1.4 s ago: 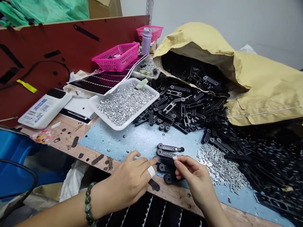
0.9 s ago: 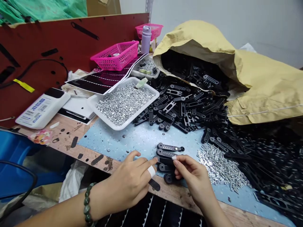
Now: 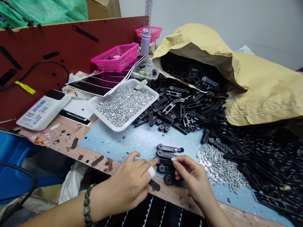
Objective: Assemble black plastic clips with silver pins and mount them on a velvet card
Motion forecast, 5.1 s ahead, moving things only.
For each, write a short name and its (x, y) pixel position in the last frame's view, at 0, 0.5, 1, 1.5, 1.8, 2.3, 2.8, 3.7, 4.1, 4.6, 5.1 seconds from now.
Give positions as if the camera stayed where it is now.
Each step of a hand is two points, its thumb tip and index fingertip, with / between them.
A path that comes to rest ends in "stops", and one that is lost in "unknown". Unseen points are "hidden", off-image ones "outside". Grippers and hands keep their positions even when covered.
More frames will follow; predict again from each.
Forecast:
black plastic clip: (165, 162) (165, 162) (165, 162) (165, 162) (165, 162) (165, 162) (165, 162) (165, 162) (165, 162) (167, 163) (166, 178)
black adhesive strip: (155, 185) (152, 180) (159, 185) (158, 176) (170, 157) (167, 156) (167, 156) (167, 152) (168, 154) (170, 156) (170, 156)
black adhesive strip: (165, 161) (163, 161) (164, 162) (168, 163) (171, 165) (171, 165) (171, 165) (171, 165) (171, 165) (172, 166) (178, 199)
left hand: (146, 181)/(156, 172) (146, 181)/(159, 168) (151, 186)/(160, 177) (151, 178)/(165, 159) (154, 169)/(163, 155) (154, 171)/(165, 158) (156, 170)/(167, 158) (158, 161)/(167, 150) (160, 159)/(169, 148) (156, 163)/(158, 158) (164, 187)/(165, 177)
right hand: (173, 160)/(171, 163) (171, 160)/(172, 159) (171, 160)/(174, 160) (164, 170)/(164, 158) (183, 153)/(182, 153) (173, 151)/(174, 155) (171, 155)/(173, 158) (170, 144)/(168, 147) (169, 145)/(169, 147) (178, 163)/(178, 162) (176, 184)/(172, 180)

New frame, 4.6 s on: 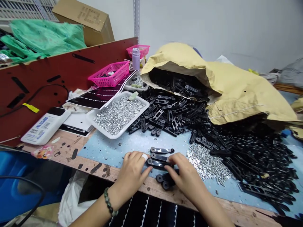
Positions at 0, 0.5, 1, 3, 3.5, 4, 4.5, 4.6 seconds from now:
black plastic clip: (160, 164) (157, 179) (165, 189) hidden hidden hidden hidden hidden
black adhesive strip: (160, 163) (158, 182) hidden hidden hidden hidden hidden hidden
left hand: (149, 165)/(151, 160) (154, 182)/(155, 173) (159, 181)/(161, 186) (78, 210)/(77, 204) (109, 204)/(110, 193) unknown
right hand: (168, 163)/(168, 162) (163, 178)/(160, 175) (171, 183)/(167, 188) unknown

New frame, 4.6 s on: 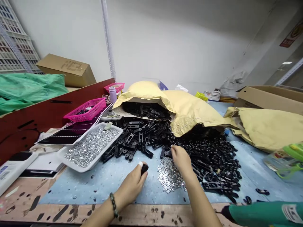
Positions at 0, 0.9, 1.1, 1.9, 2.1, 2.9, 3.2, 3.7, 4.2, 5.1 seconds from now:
black plastic clip: (144, 168) (151, 163) (143, 173) (137, 182) (131, 174) (140, 172) (140, 181) (135, 178) stops
black plastic clip: hidden hidden hidden hidden hidden hidden (142, 150) (145, 157) (148, 165) (153, 185)
small black plastic link: hidden hidden (158, 167) (147, 179) (140, 169) (145, 173) (147, 184) stops
left hand: (145, 171)/(146, 169) (153, 168)/(154, 169) (149, 177)/(150, 177) (145, 185)/(145, 189) (140, 176)/(137, 182) (144, 173)/(147, 172) (141, 183)/(146, 177) (149, 147)/(148, 144) (147, 166)/(151, 158) (157, 179)/(158, 184)
right hand: (178, 147)/(176, 144) (162, 165)/(157, 157) (160, 169)/(155, 162) (148, 180)/(146, 178) (155, 162)/(153, 161) (150, 174)/(146, 174) (143, 154)/(144, 149) (187, 139)/(193, 137) (183, 145)/(181, 143) (151, 159)/(151, 157)

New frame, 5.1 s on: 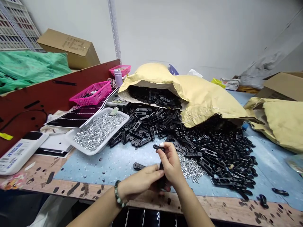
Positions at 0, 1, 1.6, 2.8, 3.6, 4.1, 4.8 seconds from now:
black plastic clip: (162, 176) (156, 162) (164, 168) (149, 168) stops
black plastic clip: hidden hidden hidden (169, 147) (164, 141) (163, 139) (147, 143)
small black plastic link: (159, 148) (165, 161) hidden (157, 175) stops
left hand: (168, 171)/(167, 175) (164, 165)/(159, 167) (163, 166)/(167, 167) (167, 150)/(167, 149) (168, 146)/(165, 145) (161, 143)/(160, 142) (149, 146)/(151, 144)
right hand: (161, 150)/(161, 147) (165, 162)/(165, 162) (170, 174)/(168, 172) (192, 137)/(190, 131) (172, 144)/(169, 141) (168, 146)/(168, 142) (152, 159)/(152, 158)

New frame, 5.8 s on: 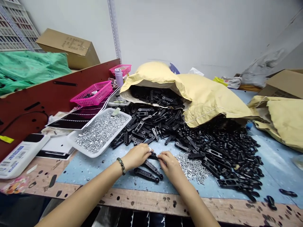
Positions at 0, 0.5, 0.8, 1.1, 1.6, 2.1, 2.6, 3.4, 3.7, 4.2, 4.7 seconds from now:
black plastic clip: (153, 156) (153, 162) (152, 166) stops
black plastic clip: hidden hidden (159, 140) (161, 140) (162, 140) (171, 149) (153, 155) (158, 163) (157, 161) (156, 160) (154, 161)
left hand: (150, 151)/(153, 152) (151, 159)/(154, 159) (153, 147)/(158, 139) (162, 142)/(159, 144) (164, 144)/(164, 141) (174, 155)/(169, 153) (155, 155)/(151, 155) (155, 160)/(160, 159) stops
right hand: (161, 158)/(156, 157) (158, 145)/(158, 143) (161, 143)/(158, 143) (193, 137)/(190, 135) (190, 131)/(188, 130) (174, 139)/(171, 139) (164, 161)/(163, 162) (166, 166)/(160, 164) (165, 164)/(160, 163) (164, 165)/(159, 164) (155, 145)/(152, 142)

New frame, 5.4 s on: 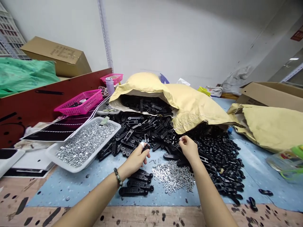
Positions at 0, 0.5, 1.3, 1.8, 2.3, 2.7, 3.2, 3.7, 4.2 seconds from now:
black plastic clip: (145, 148) (148, 148) (155, 159) (140, 149) (139, 153) (146, 161) (145, 163) (143, 170) (147, 174)
left hand: (150, 150)/(150, 149) (152, 150)/(153, 148) (155, 162)/(151, 161) (143, 151)/(143, 150) (142, 155)/(145, 154) (146, 162)/(150, 160) (145, 163)/(148, 164) (141, 167)/(146, 168) (153, 160)/(154, 162)
right hand: (180, 141)/(179, 140) (177, 140)/(177, 139) (159, 152)/(158, 157) (149, 163)/(150, 157) (151, 164)/(148, 162) (152, 163)/(149, 161) (151, 166)/(148, 167) (157, 173)/(152, 172) (162, 184)/(154, 183)

